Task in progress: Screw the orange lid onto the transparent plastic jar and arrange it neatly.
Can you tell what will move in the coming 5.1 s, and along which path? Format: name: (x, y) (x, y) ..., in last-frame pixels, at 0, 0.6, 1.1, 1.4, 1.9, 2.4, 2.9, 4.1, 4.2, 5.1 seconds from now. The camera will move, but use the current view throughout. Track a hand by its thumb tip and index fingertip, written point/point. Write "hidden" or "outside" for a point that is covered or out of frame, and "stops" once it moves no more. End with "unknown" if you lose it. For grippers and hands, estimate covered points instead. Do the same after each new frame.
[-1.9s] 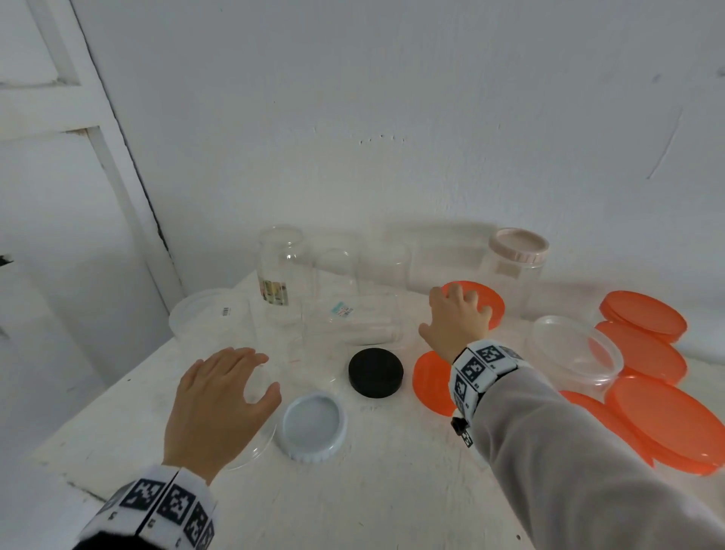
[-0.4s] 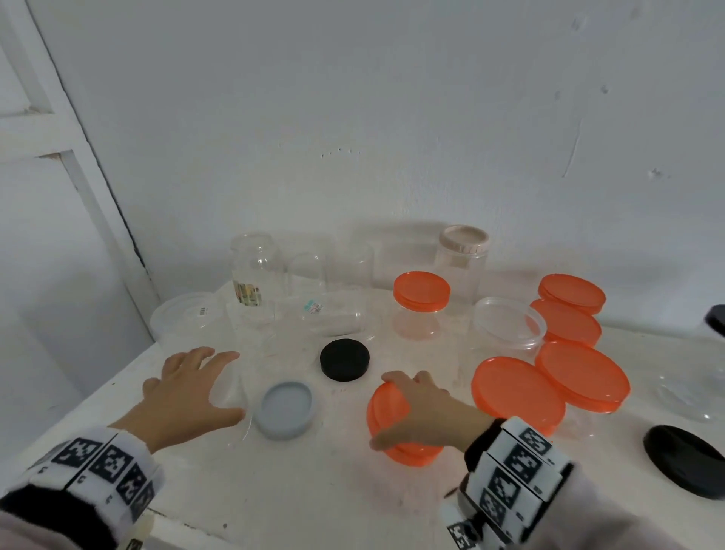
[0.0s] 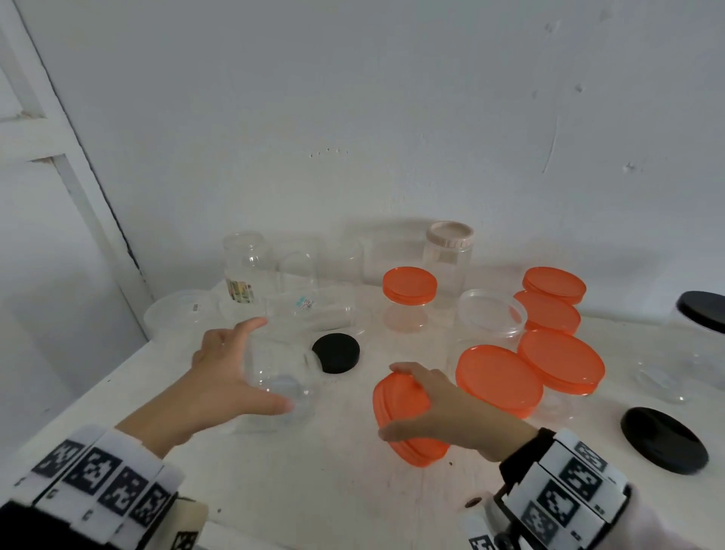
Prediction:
orange screw lid: (410, 418) (436, 360) (431, 362) (418, 377) (406, 390) stops
short wide clear plastic jar: (279, 380) (369, 396) (398, 408) (400, 420) (399, 426) stops
left hand: (295, 410)/(271, 319) (400, 409)/(357, 361) (410, 442)/(399, 381) (414, 451)/(414, 380) (416, 449)/(403, 377) (414, 450)/(382, 371) (417, 448)/(402, 376) (413, 450)/(408, 384) (412, 447)/(405, 383) (416, 447)/(403, 381)
right hand: (380, 434)/(386, 362) (405, 372)/(418, 303) (406, 384)/(406, 308) (398, 409)/(381, 328) (393, 431)/(360, 354) (387, 435)/(359, 363) (390, 432)/(358, 363) (364, 408)/(384, 357) (370, 418)/(383, 353) (363, 409)/(375, 359)

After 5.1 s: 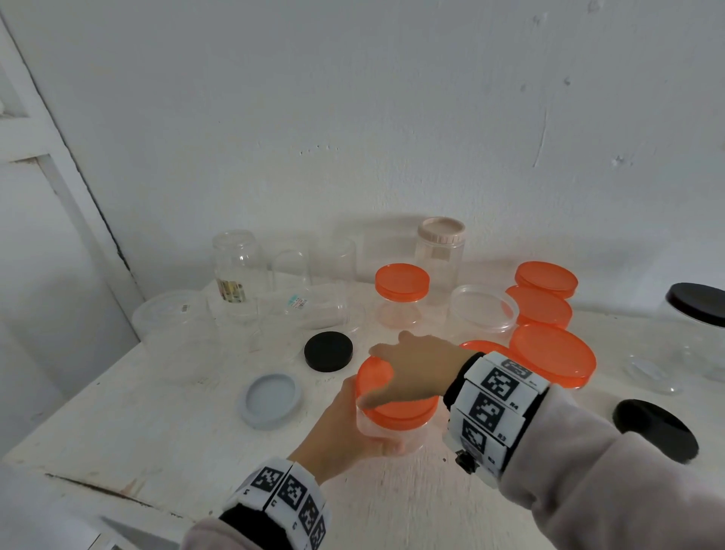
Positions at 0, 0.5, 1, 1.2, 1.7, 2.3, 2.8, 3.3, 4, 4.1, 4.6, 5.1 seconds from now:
orange screw lid: (398, 392) (397, 394) (397, 394) (397, 393) (397, 392) (397, 394) (397, 393) (398, 394) (394, 388) (394, 384) (389, 367) (398, 330)
short wide clear plastic jar: (393, 426) (394, 426) (392, 426) (393, 427) (394, 427) (393, 427) (393, 427) (394, 426) (393, 426) (392, 424) (387, 404) (395, 359)
left hand: (408, 444)/(395, 378) (408, 446)/(382, 369) (403, 439)/(397, 380) (410, 444)/(395, 374) (408, 445)/(390, 372) (409, 444)/(385, 369) (408, 447)/(373, 368) (406, 445)/(382, 379) (410, 441)/(369, 370) (412, 442)/(369, 369) (358, 400)/(348, 351) (317, 317)/(311, 277)
right hand: (355, 407)/(368, 357) (368, 424)/(353, 359) (377, 425)/(349, 363) (360, 413)/(368, 355) (365, 422)/(364, 356) (392, 433)/(354, 354) (383, 440)/(359, 355) (390, 439)/(356, 356) (357, 407)/(366, 347) (357, 404)/(366, 347) (353, 383)/(375, 332) (360, 335)/(393, 302)

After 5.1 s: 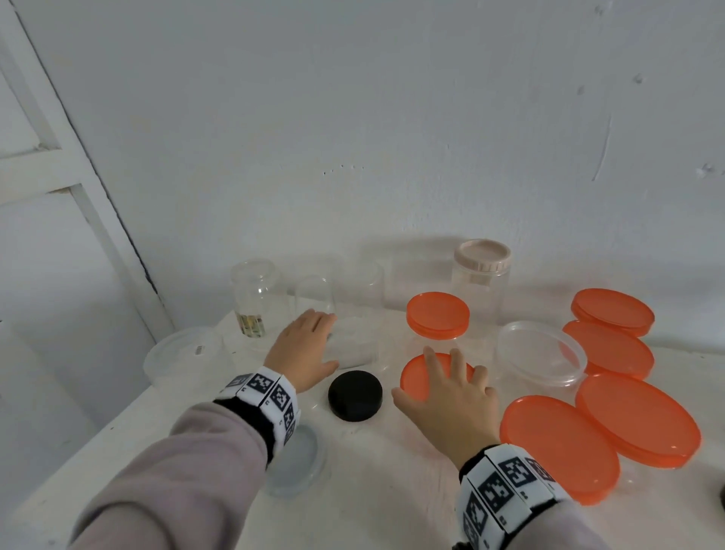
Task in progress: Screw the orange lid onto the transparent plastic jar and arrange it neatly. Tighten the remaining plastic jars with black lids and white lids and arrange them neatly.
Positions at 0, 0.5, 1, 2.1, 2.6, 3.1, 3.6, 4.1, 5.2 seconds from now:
orange screw lid: (436, 379) (438, 364) stops
short wide clear plastic jar: (433, 415) (434, 399) (432, 403) (455, 424) (455, 424) hidden hidden hidden hidden
tall clear plastic jar: (344, 341) (339, 343) (335, 363) (444, 467) (448, 464) (444, 474) (442, 475) (440, 478) (444, 481)
glossy black screw lid: outside outside outside outside (640, 378) (460, 424) (449, 429) stops
left hand: (341, 358)/(336, 311) (340, 366)/(325, 312) (351, 396)/(313, 337) (471, 526)/(433, 416) (493, 514)/(437, 398) (480, 494)/(433, 398) (480, 493)/(430, 395) (478, 493)/(433, 402) (479, 490)/(437, 399)
right hand: (391, 385)/(428, 343) (400, 368)/(432, 332) (399, 376)/(425, 337) (722, 525)/outside (592, 382)/(621, 318) (456, 464)/(410, 375) (458, 467)/(396, 389) (466, 467)/(402, 401) (413, 458)/(429, 396)

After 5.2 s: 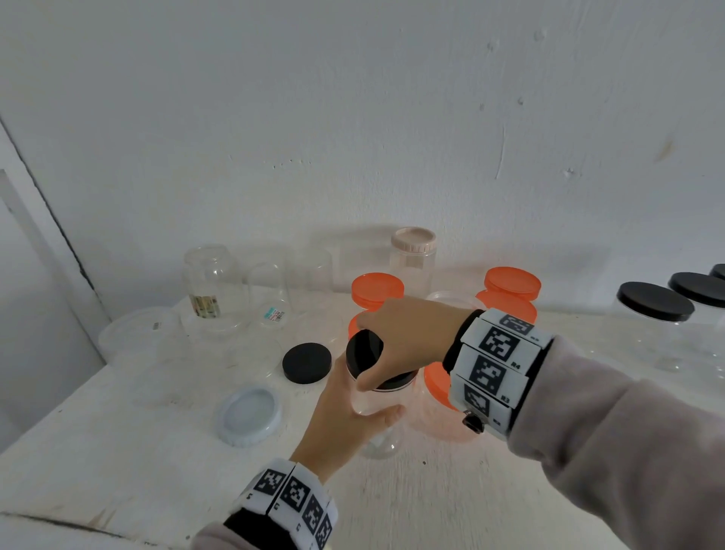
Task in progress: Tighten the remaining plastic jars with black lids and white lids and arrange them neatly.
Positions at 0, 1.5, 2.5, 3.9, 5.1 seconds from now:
left hand: (404, 406)/(373, 346) (415, 408)/(377, 347) (416, 410)/(378, 350) stops
right hand: (353, 383)/(366, 342) (355, 387)/(390, 349) (379, 397)/(372, 348) (361, 386)/(392, 350) (357, 383)/(390, 356)

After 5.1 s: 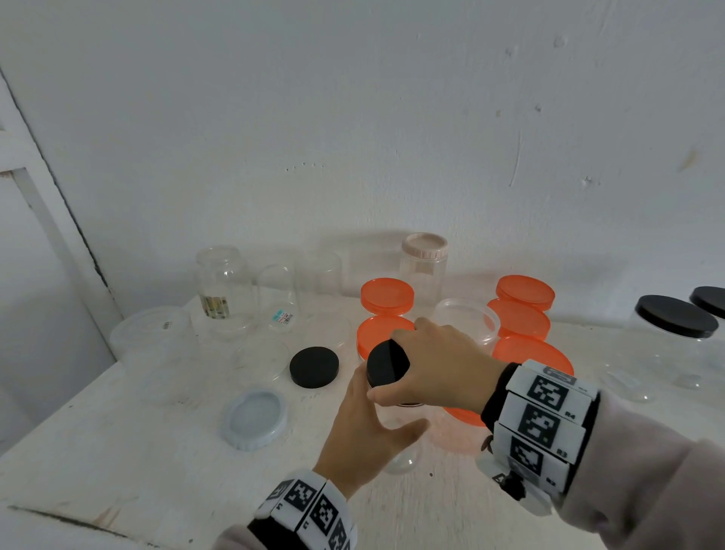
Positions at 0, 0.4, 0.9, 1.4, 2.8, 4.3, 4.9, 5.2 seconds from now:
tall clear plastic jar: (399, 422) (398, 423) (401, 422) (401, 423) (401, 424) (393, 436) (396, 436) (398, 432)
glossy black screw lid: (400, 371) (400, 373) (403, 373) (401, 370) (402, 374) (398, 385) stops
left hand: (430, 420)/(395, 356) (429, 422)/(394, 357) (431, 422)/(393, 360) (432, 421)/(397, 360) (437, 424)/(401, 361) (416, 444)/(403, 376) (427, 444)/(402, 369) (424, 440)/(403, 369)
right hand: (366, 391)/(400, 364) (367, 398)/(381, 355) (384, 409)/(364, 357) (371, 391)/(366, 342) (372, 395)/(378, 353) (391, 421)/(343, 380) (391, 424)/(348, 371) (373, 411)/(351, 362)

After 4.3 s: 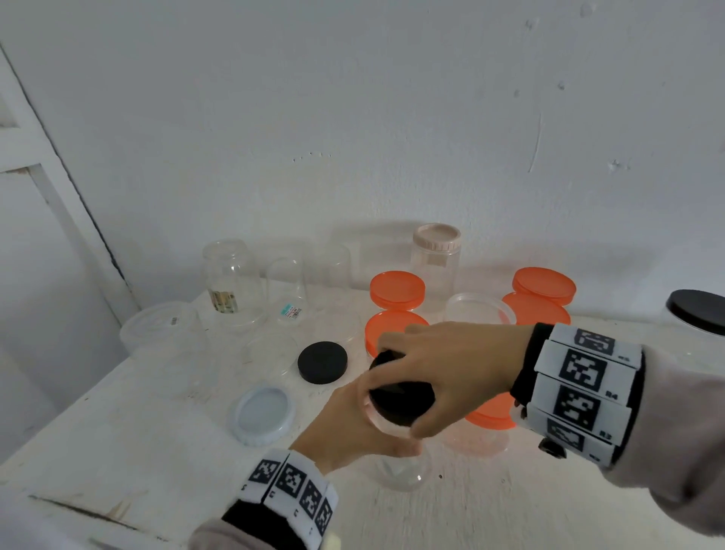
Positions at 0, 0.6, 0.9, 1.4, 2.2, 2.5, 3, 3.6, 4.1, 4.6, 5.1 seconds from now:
tall clear plastic jar: (400, 439) (403, 439) (405, 435) (407, 430) stops
glossy black screw lid: (404, 388) (408, 390) (409, 387) (409, 381) stops
left hand: (424, 449)/(411, 376) (435, 450)/(410, 369) (432, 444)/(411, 369) (434, 438)/(408, 364) (443, 437)/(410, 360) stops
right hand: (397, 425)/(348, 381) (397, 429)/(353, 372) (378, 415)/(356, 362) (396, 417)/(363, 354) (415, 416)/(361, 352) (373, 404)/(407, 359) (371, 399)/(407, 359) (372, 399)/(398, 355) (372, 399)/(388, 355) (371, 400)/(387, 355) (381, 410)/(378, 354)

